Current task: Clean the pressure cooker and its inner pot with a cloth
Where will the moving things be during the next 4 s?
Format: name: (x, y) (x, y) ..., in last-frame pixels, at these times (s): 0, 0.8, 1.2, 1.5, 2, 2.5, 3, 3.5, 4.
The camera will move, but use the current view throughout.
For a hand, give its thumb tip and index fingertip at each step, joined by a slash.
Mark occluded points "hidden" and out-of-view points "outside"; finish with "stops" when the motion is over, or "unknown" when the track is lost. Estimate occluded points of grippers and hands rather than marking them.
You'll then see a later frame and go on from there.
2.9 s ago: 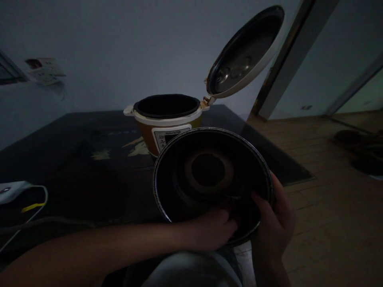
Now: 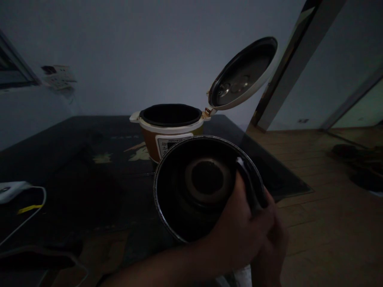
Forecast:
black inner pot: (209, 191) (210, 197) (207, 200) (210, 194) (209, 191) (207, 192) (208, 192) (211, 191) (204, 192)
black and white cloth: (249, 183) (200, 156) (214, 169) (191, 163) (223, 165) (196, 155) (204, 155) (176, 159) (178, 198)
left hand: (275, 208)/(255, 167) (197, 146)/(198, 135) (212, 153)/(220, 146) (186, 151)/(198, 136) (209, 171)/(221, 166) (189, 163)/(214, 160) (200, 165)/(219, 169) (169, 175)/(180, 167) (173, 219)/(180, 209)
right hand: (250, 209)/(257, 186) (246, 207)/(255, 187) (243, 211)/(253, 189) (247, 204)/(256, 184) (246, 196)/(253, 175) (245, 195)/(252, 175) (244, 197)/(252, 176) (245, 197)/(255, 176) (244, 200)/(254, 179)

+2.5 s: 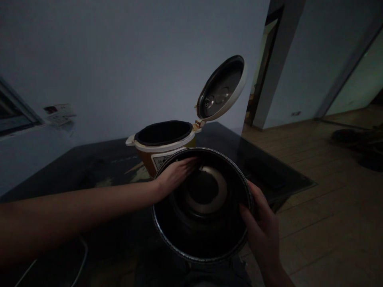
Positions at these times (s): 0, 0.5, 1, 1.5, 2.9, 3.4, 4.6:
black and white cloth: (190, 167) (199, 166) (172, 174) (179, 214) (171, 174) (176, 176) (163, 180)
left hand: (185, 176)/(209, 169) (195, 176)/(215, 177) (166, 191)/(177, 181) (176, 237)/(182, 225) (169, 187)/(177, 185) (173, 188)/(176, 191) (162, 195)/(171, 190)

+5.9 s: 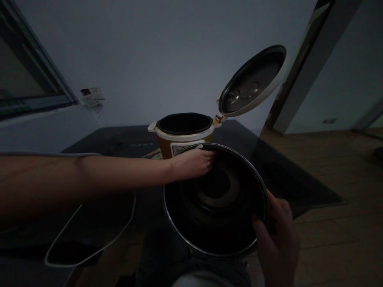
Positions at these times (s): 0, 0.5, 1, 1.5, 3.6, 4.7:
black inner pot: (215, 199) (215, 198) (210, 202) (211, 200) (211, 198) (218, 192)
black and white cloth: (207, 155) (176, 175) (190, 175) (204, 176) (185, 185) (208, 165)
left hand: (204, 165)/(210, 169) (180, 189)/(182, 187) unknown
right hand: (256, 211)/(262, 188) (252, 210)/(259, 189) (251, 212)/(255, 189) (250, 210)/(254, 187) (250, 207)/(252, 188) (256, 199)/(259, 182)

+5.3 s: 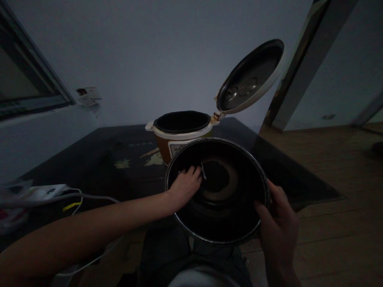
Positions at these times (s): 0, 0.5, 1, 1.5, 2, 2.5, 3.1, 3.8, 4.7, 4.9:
black and white cloth: (197, 171) (216, 199) (238, 178) (211, 161) (237, 178) (231, 193) (233, 193) (218, 171) (214, 179) (221, 194)
left hand: (196, 180)/(198, 178) (208, 208)/(215, 205) (235, 187)/(238, 184) (208, 163)/(212, 156) (234, 184)/(239, 179) (225, 209)/(231, 201) (234, 208)/(234, 206) (217, 185)/(220, 178) (211, 198)/(213, 189) (215, 209)/(220, 201)

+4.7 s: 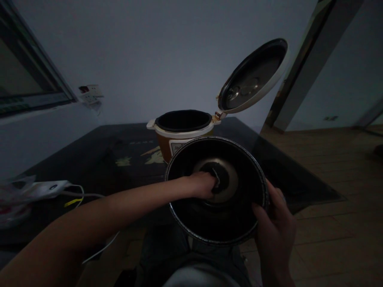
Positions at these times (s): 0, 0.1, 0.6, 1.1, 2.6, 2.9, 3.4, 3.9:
black and white cloth: (214, 178) (221, 193) (207, 164) (208, 190) (234, 170) (240, 189) (194, 184) (206, 159)
left hand: (210, 197)/(213, 188) (214, 208)/(219, 200) (203, 175)/(206, 166) (205, 207)/(211, 196) (238, 167)/(231, 156) (240, 207)/(244, 193) (189, 197)/(195, 200) (210, 168)/(212, 166)

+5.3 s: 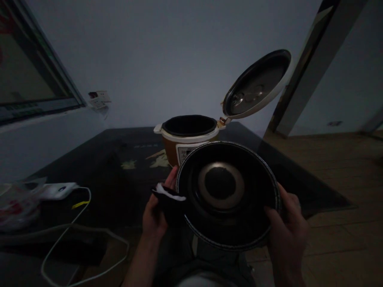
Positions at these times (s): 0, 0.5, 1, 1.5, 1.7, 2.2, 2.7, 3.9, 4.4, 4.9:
black inner pot: (227, 195) (227, 197) (223, 208) (222, 204) (221, 203) (221, 199) (221, 199) (225, 200) (221, 197) (220, 198)
black and white cloth: (171, 204) (190, 210) (184, 226) (187, 222) (189, 221) (192, 213) (188, 211) (246, 191) (286, 204) (267, 213)
left hand: (157, 190)/(165, 182) (176, 198)/(179, 182) (169, 213)/(171, 212) (175, 207)/(180, 194) (176, 205)/(181, 187) (179, 199)/(182, 181) (178, 193)/(177, 174) (241, 195)/(240, 170) (281, 238)/(254, 227) (264, 232)/(247, 235)
right hand: (266, 202)/(273, 181) (265, 202)/(273, 182) (263, 202)/(267, 183) (257, 193)/(256, 178) (254, 191)/(252, 176) (252, 186)/(248, 173) (253, 180)/(247, 173) (252, 190)/(248, 184) (283, 221)/(280, 209) (259, 212)/(257, 204)

